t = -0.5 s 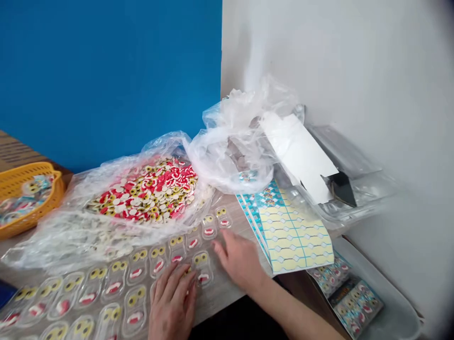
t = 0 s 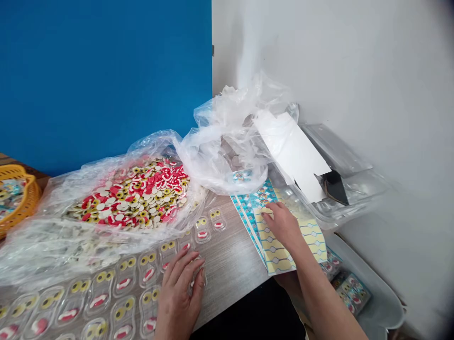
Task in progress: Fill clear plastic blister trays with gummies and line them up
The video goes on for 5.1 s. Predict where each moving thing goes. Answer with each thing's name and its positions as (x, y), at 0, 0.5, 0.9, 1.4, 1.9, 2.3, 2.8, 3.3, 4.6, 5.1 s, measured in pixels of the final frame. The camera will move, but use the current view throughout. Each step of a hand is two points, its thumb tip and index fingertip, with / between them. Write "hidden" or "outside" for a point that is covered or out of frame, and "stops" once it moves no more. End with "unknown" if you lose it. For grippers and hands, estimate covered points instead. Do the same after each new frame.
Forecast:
clear plastic blister tray: (265, 215) (202, 245) (146, 243) (144, 236) (146, 233) (143, 235) (143, 241) (146, 237) (195, 228) (202, 228)
yellow eyes gummy: hidden hidden hidden hidden hidden hidden hidden (145, 231) (194, 219) (201, 219)
red and white mouth gummy: hidden hidden hidden hidden hidden hidden (148, 232) hidden (196, 233) (203, 234)
left hand: (199, 269)/(204, 262) (189, 241)/(198, 228) (139, 231)/(140, 227) (139, 224)/(143, 222) (133, 223)/(143, 220) (138, 226)/(142, 225) (134, 228)/(145, 222) unknown
right hand: (266, 211)/(264, 206) (218, 244)/(213, 246) (169, 200)/(165, 201) (169, 194)/(166, 193) (167, 199)/(163, 199) (168, 205)/(169, 207) (150, 227)/(144, 233) (149, 222)/(148, 225) (220, 201)/(215, 201) (244, 173)/(242, 174)

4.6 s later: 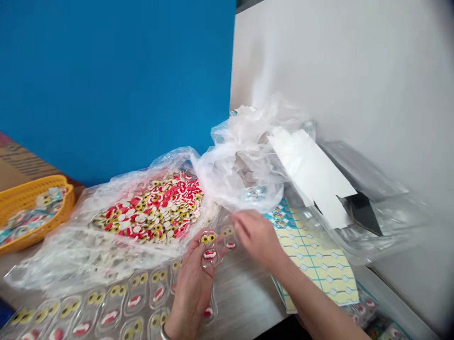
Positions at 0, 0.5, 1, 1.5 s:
clear plastic blister tray: (209, 248) (216, 248) (233, 260) (240, 278)
yellow eyes gummy: (208, 238) (215, 239) (232, 249) (238, 267)
red and white mouth gummy: (209, 254) (216, 256) (233, 267) hidden
clear plastic blister lid: hidden (254, 193) (248, 254) (241, 274)
left hand: (209, 241)/(207, 233) (216, 241)/(214, 232) (224, 242)/(232, 237) (249, 277)/(239, 252)
right hand: (235, 222)/(229, 220) (259, 190)/(257, 191) (252, 240)/(253, 241) (247, 256)/(243, 261)

